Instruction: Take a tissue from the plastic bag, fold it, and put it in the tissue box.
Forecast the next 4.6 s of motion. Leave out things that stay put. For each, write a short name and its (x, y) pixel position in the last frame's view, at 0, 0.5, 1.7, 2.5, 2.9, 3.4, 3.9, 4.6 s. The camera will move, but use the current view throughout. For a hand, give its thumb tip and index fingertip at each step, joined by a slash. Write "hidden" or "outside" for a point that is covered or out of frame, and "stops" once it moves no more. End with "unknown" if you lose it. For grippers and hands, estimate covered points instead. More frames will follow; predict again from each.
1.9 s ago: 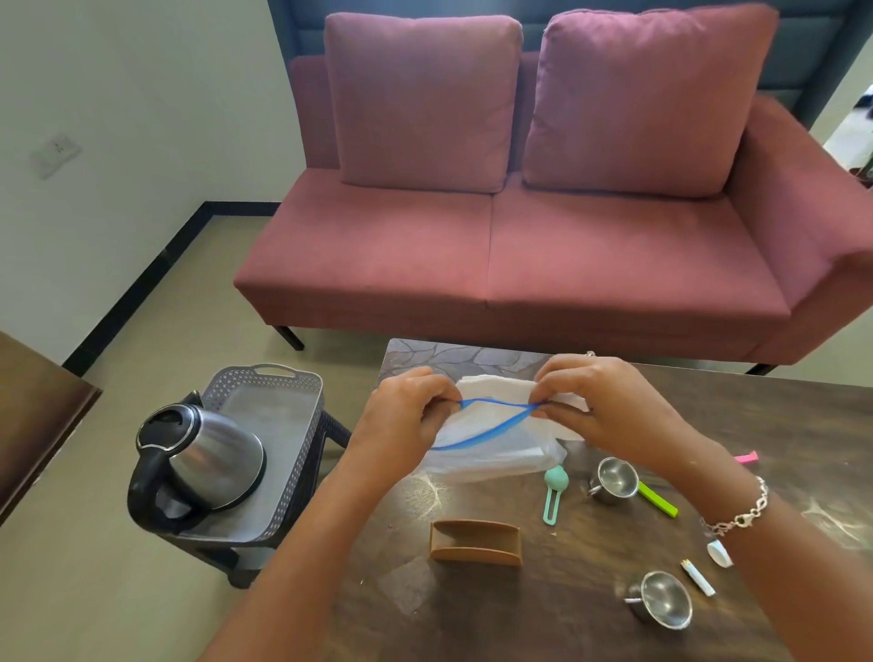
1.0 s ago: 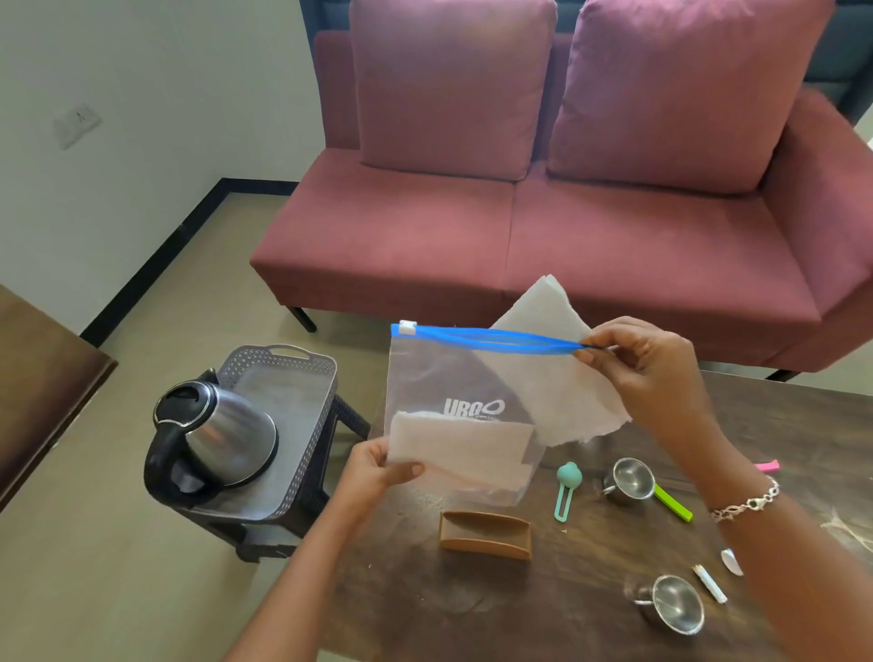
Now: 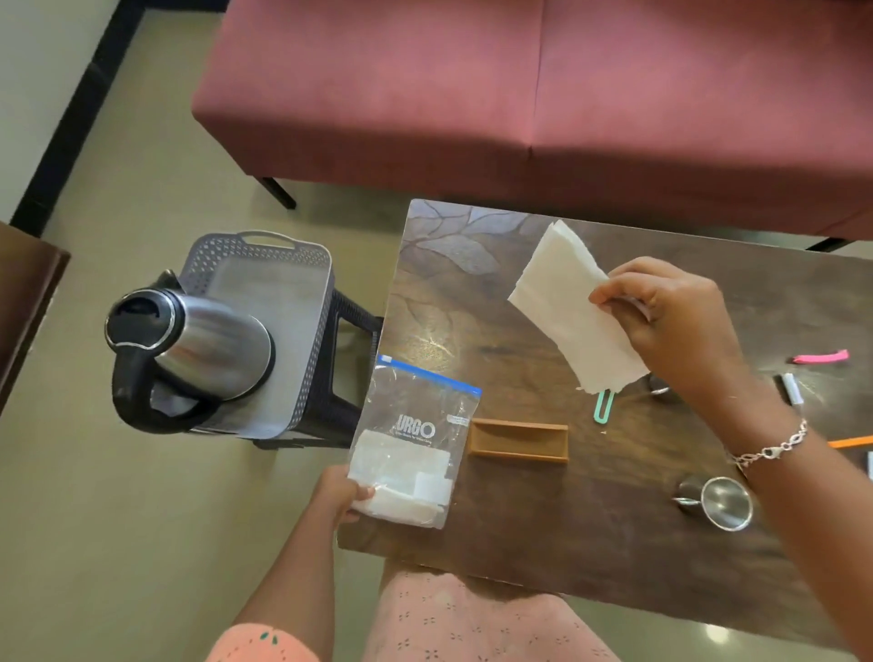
white tissue: (573, 308) (585, 324) (641, 387) (655, 365) (662, 359) (654, 386) (582, 443) (536, 451)
left hand: (369, 497)/(366, 480) (453, 394)/(428, 357) (563, 341)/(571, 328) (555, 331)/(546, 321) (567, 353)/(583, 322) (544, 334)/(546, 327) (494, 411)/(506, 405) (496, 444)/(496, 437)
right hand: (607, 303)/(596, 296) (612, 325)/(599, 317) (729, 354)/(711, 328) (732, 333)/(745, 329) (724, 348)/(745, 330) (724, 334)/(759, 329) (619, 429)/(623, 426) (565, 457)/(566, 450)

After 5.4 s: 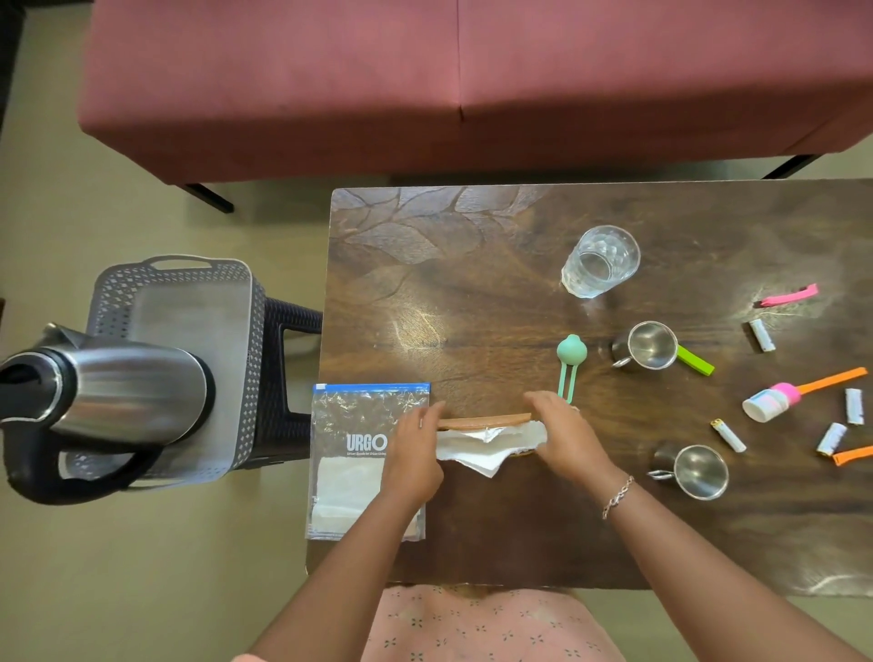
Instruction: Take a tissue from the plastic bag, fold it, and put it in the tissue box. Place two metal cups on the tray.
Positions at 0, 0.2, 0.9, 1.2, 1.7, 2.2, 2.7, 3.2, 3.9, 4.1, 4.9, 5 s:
white tissue: (488, 446) (479, 453) (478, 394) (469, 267) (465, 259) (474, 250) (483, 247) stops
brown wooden tissue holder: (484, 424) (477, 425) (475, 378) (470, 277) (468, 271) (476, 266) (483, 266) stops
small steel cup: (698, 471) (698, 471) (698, 471) (698, 471) (698, 471) (698, 471) (698, 471) (698, 471) (698, 471) (698, 471) (714, 470) (725, 458)
left hand: (431, 456)/(440, 397) (466, 467)/(461, 402) (476, 392)/(459, 322) (472, 319)/(432, 231) (479, 342)/(448, 264) (474, 370)/(444, 298) (480, 441)/(453, 373) (456, 491)/(436, 452) (582, 388)/(570, 386) (608, 368)/(600, 371) (626, 365)/(636, 372) (620, 369)/(635, 376)
right hand: (543, 436)/(525, 393) (514, 480)/(491, 400) (491, 380)/(481, 361) (492, 267)/(490, 249) (493, 258)/(494, 238) (516, 267)/(519, 229) (596, 414)/(591, 376) (661, 460)/(662, 429) (679, 519)/(685, 514) (655, 481)/(651, 484) (673, 476)/(673, 472) (684, 472)/(685, 466)

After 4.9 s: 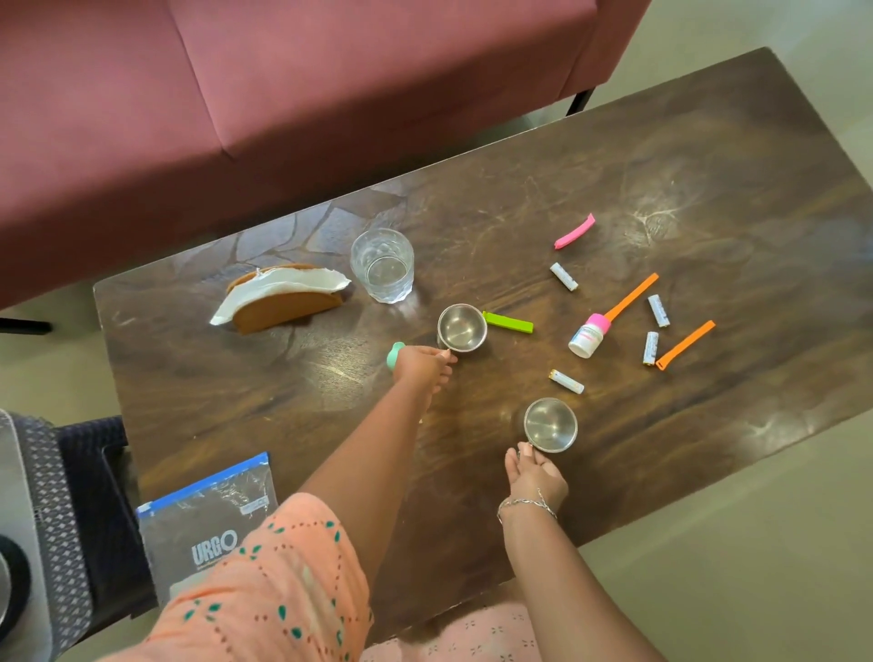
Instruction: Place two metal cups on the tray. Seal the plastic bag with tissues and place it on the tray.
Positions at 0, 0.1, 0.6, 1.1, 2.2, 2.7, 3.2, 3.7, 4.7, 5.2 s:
clear zip bag with blue seal: (211, 536) (211, 536) (211, 536) (211, 536) (211, 536) (211, 536) (211, 536) (211, 536) (167, 598) outside
small steel cup: (461, 329) (457, 333) (323, 365) outside outside outside outside stops
small steel cup: (550, 426) (553, 411) (438, 372) (148, 418) outside outside outside stops
left hand: (447, 355)/(453, 360) (442, 361)/(452, 365) (311, 410)/(324, 412) outside outside outside outside outside (124, 543)/(104, 549) outside
right hand: (523, 445)/(522, 441) (529, 438)/(528, 431) (421, 408)/(418, 410) (154, 460)/(135, 472) outside outside outside (115, 452)/(109, 448) (170, 484)/(171, 477) outside

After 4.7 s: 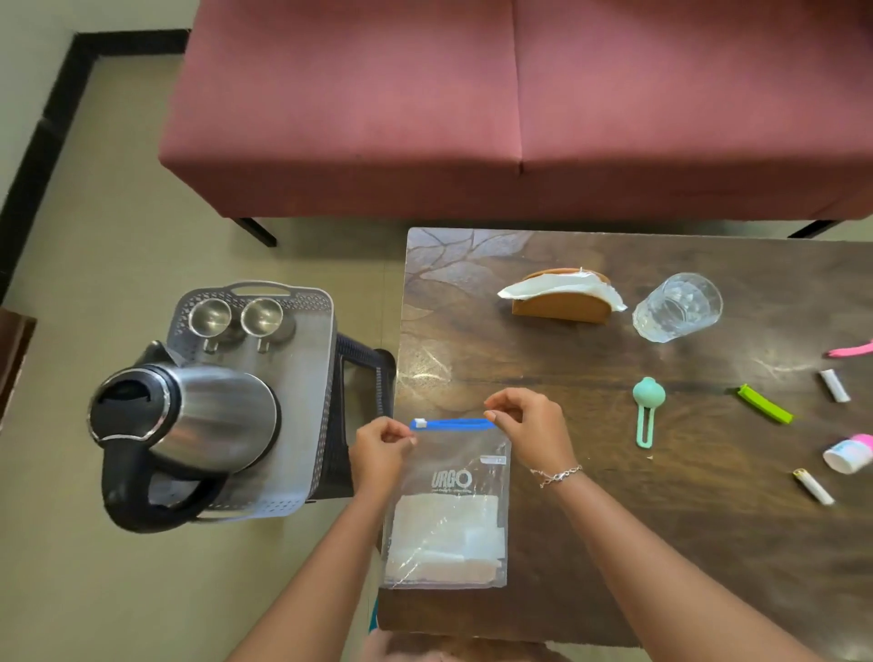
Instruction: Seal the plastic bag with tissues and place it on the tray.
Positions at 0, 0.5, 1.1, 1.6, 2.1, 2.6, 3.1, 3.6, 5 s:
clear zip bag with blue seal: (449, 502) (477, 474) (575, 563) (601, 552) (599, 453) (717, 526) (619, 406) (598, 416) (418, 393)
left hand: (412, 441)/(413, 438) (452, 457)/(447, 466) (534, 461)/(542, 464) (518, 443)/(528, 476) (465, 393)/(473, 423) (510, 427)/(423, 334) (451, 351)/(452, 356) (421, 331)/(432, 294) (224, 316)/(256, 327)
right hand: (487, 411)/(485, 405) (464, 450)/(451, 415) (534, 420)/(504, 409) (664, 382)/(606, 377) (750, 328)/(722, 333) (742, 391)/(700, 363) (725, 340)/(699, 263) (680, 307)/(710, 291) (573, 395)/(487, 278)

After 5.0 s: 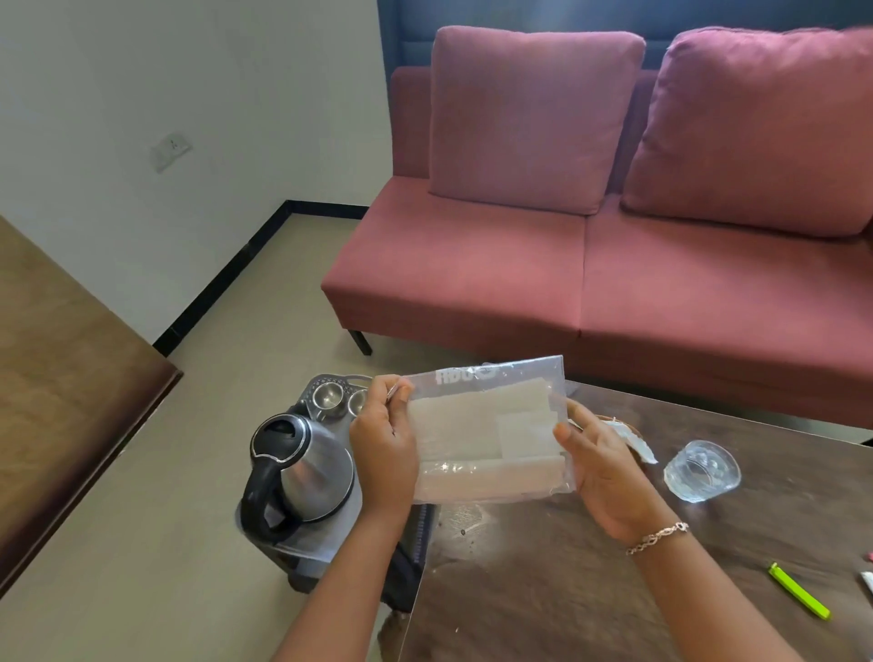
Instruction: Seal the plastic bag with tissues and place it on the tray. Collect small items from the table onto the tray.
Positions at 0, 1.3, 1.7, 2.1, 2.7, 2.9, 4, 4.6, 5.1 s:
clear zip bag with blue seal: (487, 433) (334, 406) (316, 414) (325, 425) (336, 427) (329, 423) (345, 430) stops
left hand: (401, 383)/(411, 392) (306, 382)/(317, 350) (295, 403)/(314, 385) (287, 412)/(305, 409) (295, 417)/(302, 401) (302, 415)/(305, 406) (313, 400)/(314, 385) (589, 579)/(562, 546) (687, 610)/(665, 573)
right hand: (553, 436)/(530, 394) (359, 398)/(353, 393) (335, 404)/(330, 404) (324, 418)/(330, 404) (345, 415)/(370, 411) (337, 419)/(359, 410) (423, 467)/(435, 427) (651, 598)/(662, 549) (832, 659)/(837, 630)

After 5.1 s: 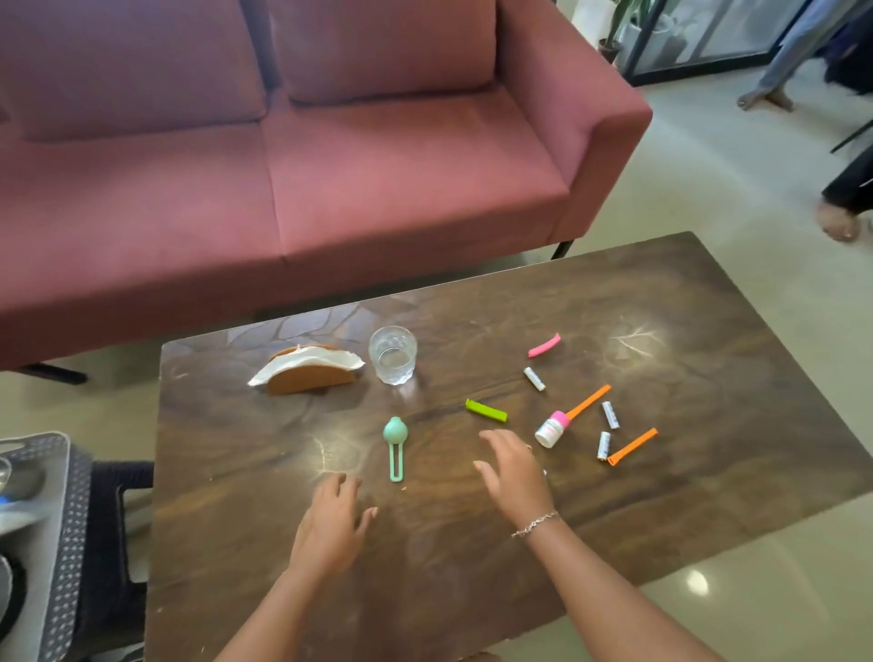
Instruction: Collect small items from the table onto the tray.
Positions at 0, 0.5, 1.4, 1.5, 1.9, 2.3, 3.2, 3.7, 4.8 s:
mint green plastic scoop: (396, 442) (396, 442) (397, 437) (396, 437) (393, 437) (396, 438) (185, 473) outside (16, 512)
small white bottle with pink cap: (552, 429) (552, 429) (537, 414) (533, 412) (516, 409) (502, 416) (285, 446) (19, 464) outside
left hand: (373, 500)/(360, 474) (391, 465)/(378, 449) (400, 454)/(380, 449) (399, 455)/(379, 450) (393, 456)/(380, 452) (396, 458)/(388, 458) (190, 498)/(172, 501) (16, 565)/outside (24, 531)/(1, 538)
right hand: (484, 464)/(486, 439) (565, 425)/(567, 430) (530, 417)/(545, 404) (525, 418)/(540, 402) (508, 416)/(521, 398) (494, 425)/(508, 404) (282, 464)/(281, 434) (32, 477)/(25, 455) (47, 501)/(30, 496)

